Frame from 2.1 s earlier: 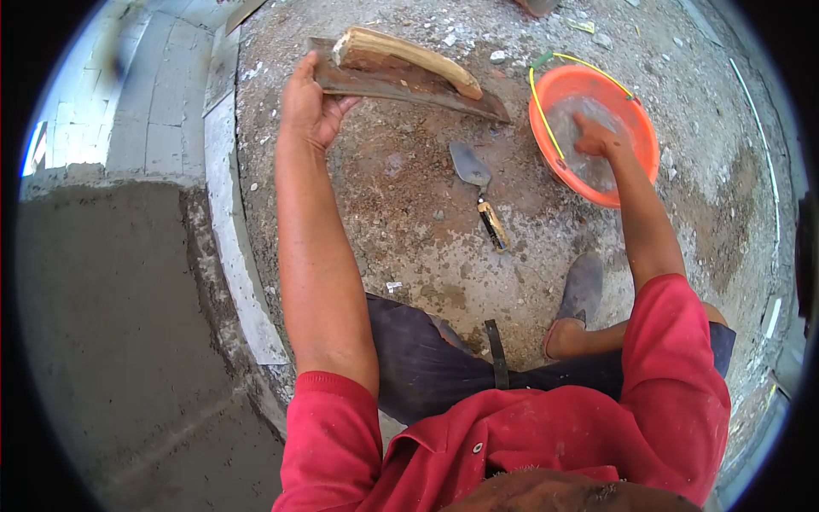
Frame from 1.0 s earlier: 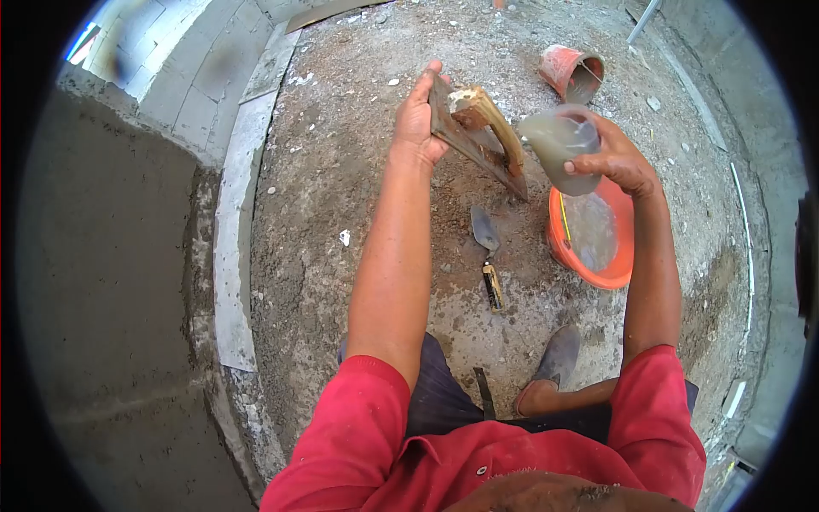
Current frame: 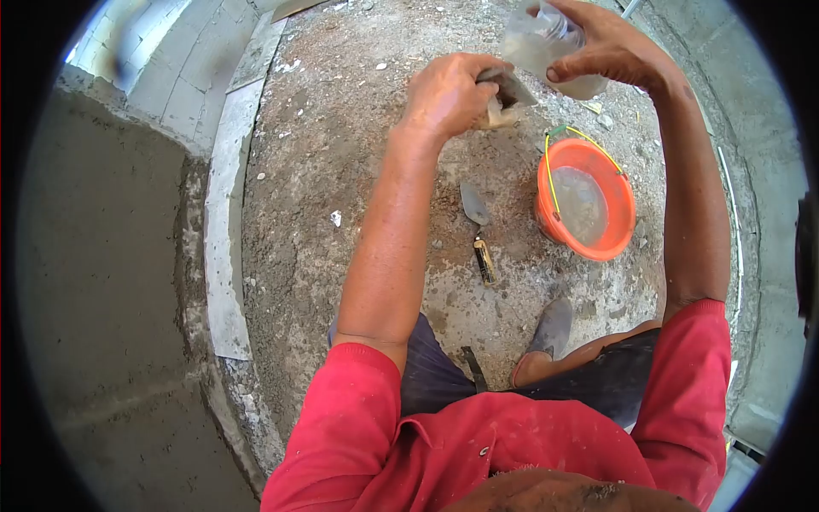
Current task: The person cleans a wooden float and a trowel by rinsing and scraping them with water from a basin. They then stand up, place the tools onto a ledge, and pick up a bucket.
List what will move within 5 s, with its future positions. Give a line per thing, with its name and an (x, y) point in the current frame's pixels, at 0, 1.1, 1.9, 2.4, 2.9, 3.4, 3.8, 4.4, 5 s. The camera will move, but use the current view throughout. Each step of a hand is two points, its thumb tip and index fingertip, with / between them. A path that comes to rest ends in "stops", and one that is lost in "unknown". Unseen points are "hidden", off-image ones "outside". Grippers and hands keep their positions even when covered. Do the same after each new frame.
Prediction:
wooden float with handle: (508, 96) (441, 135) (461, 122) (436, 125) (448, 98) (429, 95) (440, 90) (467, 92) (428, 81)
clear plastic cup: (553, 51) hidden (546, 140) (467, 85) (543, 63) (575, 210) (574, 209) (560, 131) (486, 43)
left hand: (488, 87)/(496, 68) (398, 100)/(392, 117) (413, 93)/(416, 103) (419, 88)/(419, 89) (422, 70)/(419, 65) (385, 63)/(378, 61) (349, 75)/(358, 72) (380, 78)/(381, 78) (438, 82)/(430, 64)
right hand: (554, 74)/(549, 5) (583, 223)/(580, 192) (558, 164)/(538, 116) (483, 107)/(465, 56) (564, 63)/(558, 50) (589, 229)/(582, 198) (573, 221)/(572, 193) (569, 150)/(556, 113) (508, 69)/(478, 14)

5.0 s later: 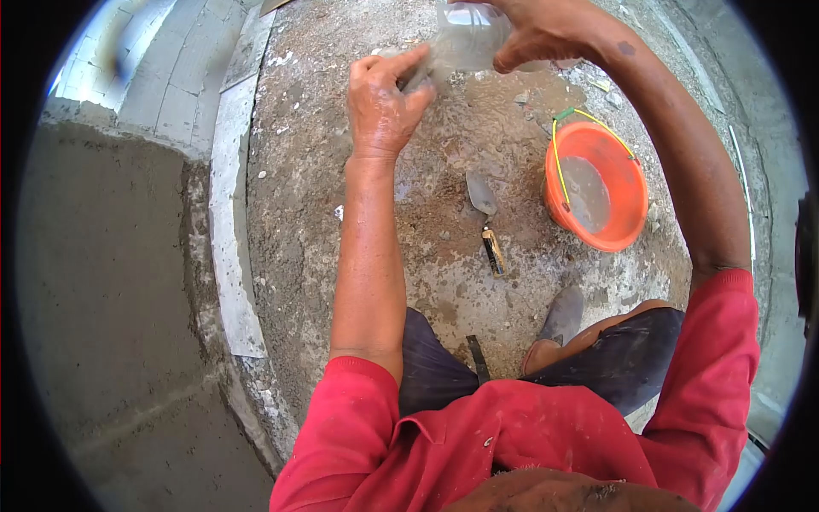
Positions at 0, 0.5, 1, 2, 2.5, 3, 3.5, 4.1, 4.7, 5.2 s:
wooden float with handle: (420, 77) (430, 84) (464, 64) (448, 51) (430, 65) (404, 70) (415, 96) (400, 97) (396, 103) (356, 106)
metal trowel: (486, 221) (486, 221) (486, 221) (486, 221) (486, 221) (486, 221) (486, 221) (486, 221) (486, 221) (499, 203)
clear plastic cup: (480, 36) (622, 162) (594, 186) (571, 178) (606, 156) (658, 274) stops
left hand: (431, 76)/(420, 57) (345, 72)/(349, 68) (341, 60)/(358, 53) (329, 55)/(345, 48) (332, 54)/(346, 51) (302, 65)/(311, 59) (324, 89)/(328, 85) (318, 86)/(324, 82) (323, 84)/(324, 84) (287, 97)/(290, 96)
right hand: (508, 61)/outside (604, 149)/(605, 102) (521, 79)/(542, 39) (568, 186)/(569, 154) (613, 157)/(628, 138) (660, 214)/(669, 200) (563, 190)/(559, 188) (561, 174)/(561, 172) (512, 212)/(519, 208) (500, 236)/(512, 233)

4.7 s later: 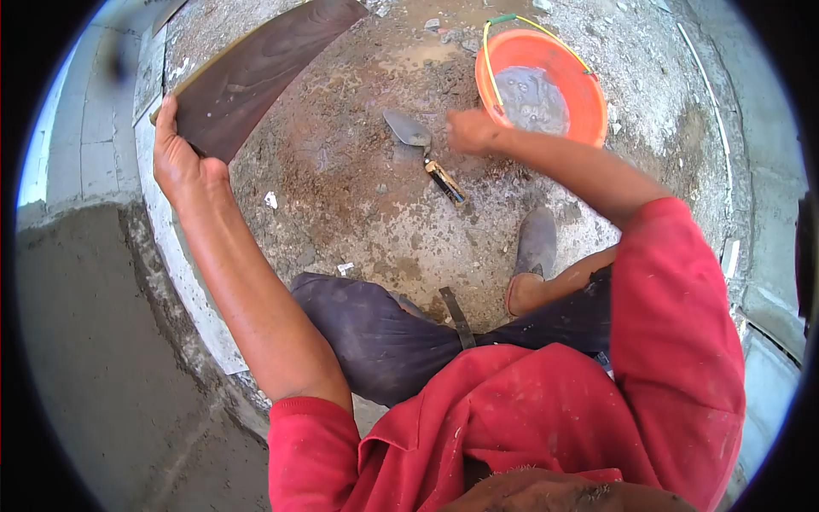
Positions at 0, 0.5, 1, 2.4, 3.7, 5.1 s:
wooden float with handle: (260, 72) (217, 95) (227, 90) (246, 77) (408, 77) (310, 84)
metal trowel: (425, 154) (430, 137) (572, 74) (565, 68) outside (220, 77)
left hand: (172, 91)/(179, 88) (142, 122)/(149, 118) (145, 128)/(153, 125) (155, 122)/(162, 118) (382, 63)/(397, 66) (276, 68)/(286, 72)
right hand: (446, 144)/(454, 137) (441, 173)/(454, 166) (590, 98)/(587, 94) (547, 91)/(546, 90) (463, 18)/(451, 1) (469, 10)/(462, 11)

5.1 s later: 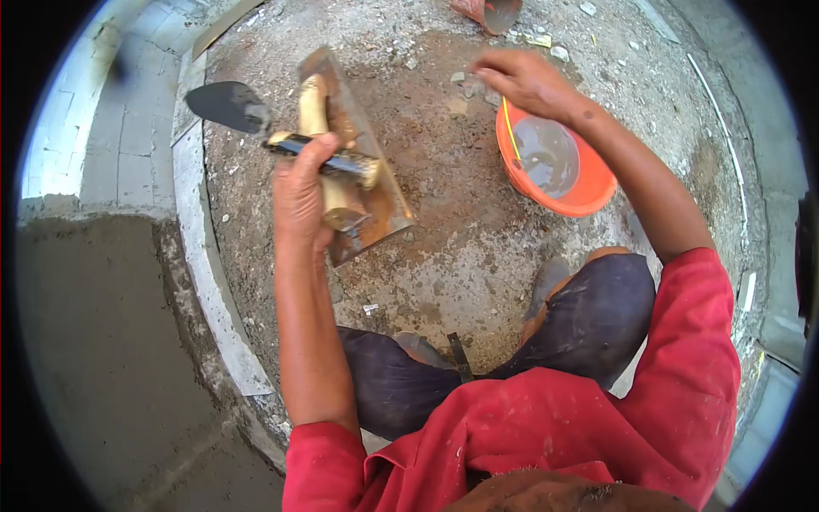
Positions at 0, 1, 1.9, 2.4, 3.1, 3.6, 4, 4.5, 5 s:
wooden float with handle: (351, 151) (284, 188) (284, 193) (287, 218) (275, 248) (267, 264) (265, 275) stops
metal trowel: (271, 133) (228, 198) (220, 202) (217, 217) (201, 244) (190, 255) (185, 269) (191, 261) (188, 269)
orange bucket with yellow handle: (557, 154) (560, 137) (556, 146) (556, 146) (548, 130) (488, 94) (437, 92) (401, 109) (396, 109)
cement-stained bucket with wire handle: (488, 12) (488, 12) (437, 91) (407, 148) stops
left hand: (322, 135)/(330, 137) (251, 204)/(258, 214) (239, 209)/(249, 216) (230, 216)/(245, 219) (219, 226)/(232, 228) (216, 233)/(228, 230) (208, 244)/(220, 243) (210, 237)/(222, 228) (206, 243)/(215, 234)
right hand: (486, 80)/(481, 78) (531, 74)/(527, 73) outside/(440, 2) (462, 189)/(440, 173) (603, 130)/(600, 114) (539, 58)/(529, 32) (468, 52)/(458, 27) (394, 152)/(368, 131) (392, 164)/(368, 152)

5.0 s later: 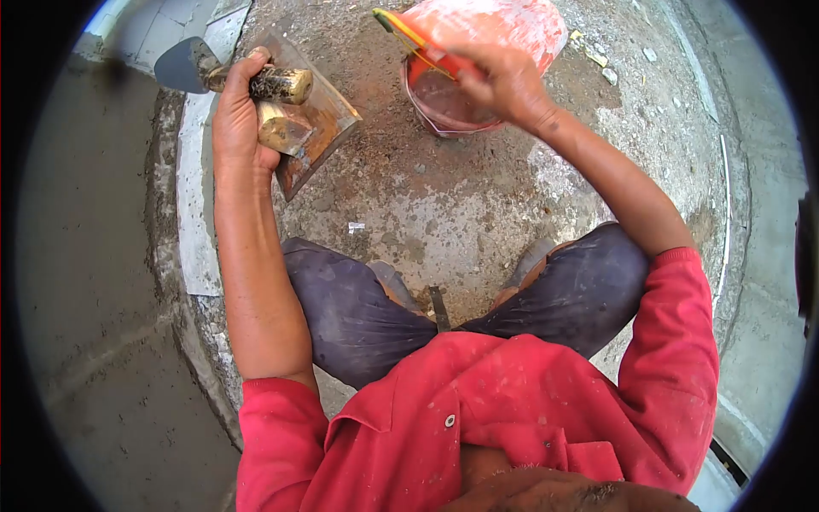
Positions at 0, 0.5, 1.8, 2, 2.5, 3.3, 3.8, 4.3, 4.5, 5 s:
wooden float with handle: (302, 115) (297, 110) (347, 84) (369, 85) (315, 91) outside (108, 448) hidden hidden hidden
metal trowel: (220, 77) (227, 72) (285, 41) (306, 35) (286, 98) outside (79, 377) hidden hidden hidden
clear plastic cup: hidden hidden (641, 152) (608, 147) (608, 147) hidden hidden hidden hidden hidden
orange bucket with yellow handle: (480, 36) (587, 83) (620, 156) stops
cement-stained bucket with wire handle: (449, 96) (449, 96) (449, 96) (449, 96) (459, 96) (730, 339) (675, 43) outside hidden hidden
left hand: (259, 54)/(268, 55) (259, 58)/(287, 57) (312, 29)/(332, 35) (335, 29)/(350, 35) (361, 120)/(352, 123) outside (66, 389)/(114, 417) unknown
right hand: (468, 70)/(452, 50) (650, 96)/(646, 80) (675, 171)/(685, 167) (554, 127)/(552, 98) (479, 68)/(479, 71) unknown

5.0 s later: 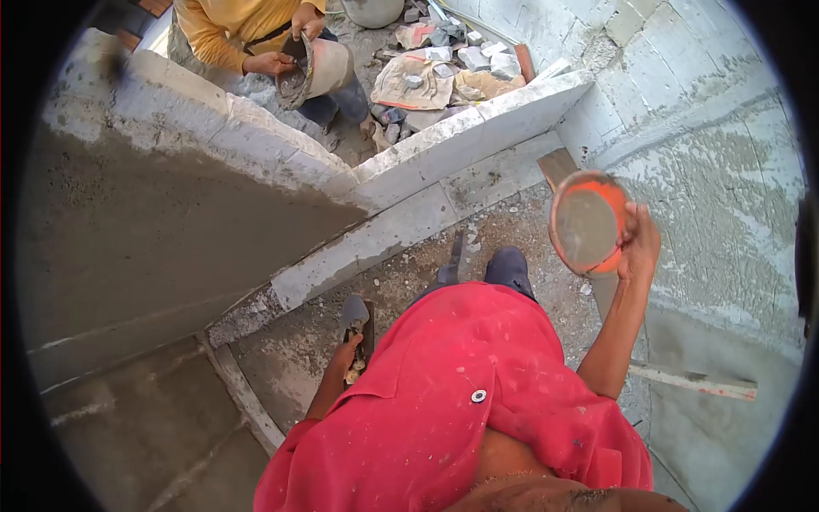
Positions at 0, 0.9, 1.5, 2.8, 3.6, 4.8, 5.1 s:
wooden float with handle: (363, 346) hidden hidden (446, 370) (425, 406) (383, 456) (318, 485)
metal trowel: (353, 326) (541, 322) (506, 270) (435, 346) (364, 276) (265, 341) (249, 367)
cement-stained bucket with wire handle: (592, 224) (463, 77) (467, 111) hidden hidden hidden hidden
left hand: (363, 337)/(358, 346) (530, 303)/(535, 328) (499, 257)/(504, 279) (478, 339)/(477, 354) (444, 406)/(440, 412) (391, 461)/(400, 456) (324, 492)/(323, 487)
right hand: (640, 205)/(627, 207) (457, 67)/(463, 70) (466, 108)/(469, 109) (462, 358)/(460, 340) (380, 277)/(372, 269) (267, 338)/(267, 335) (247, 362)/(247, 361)

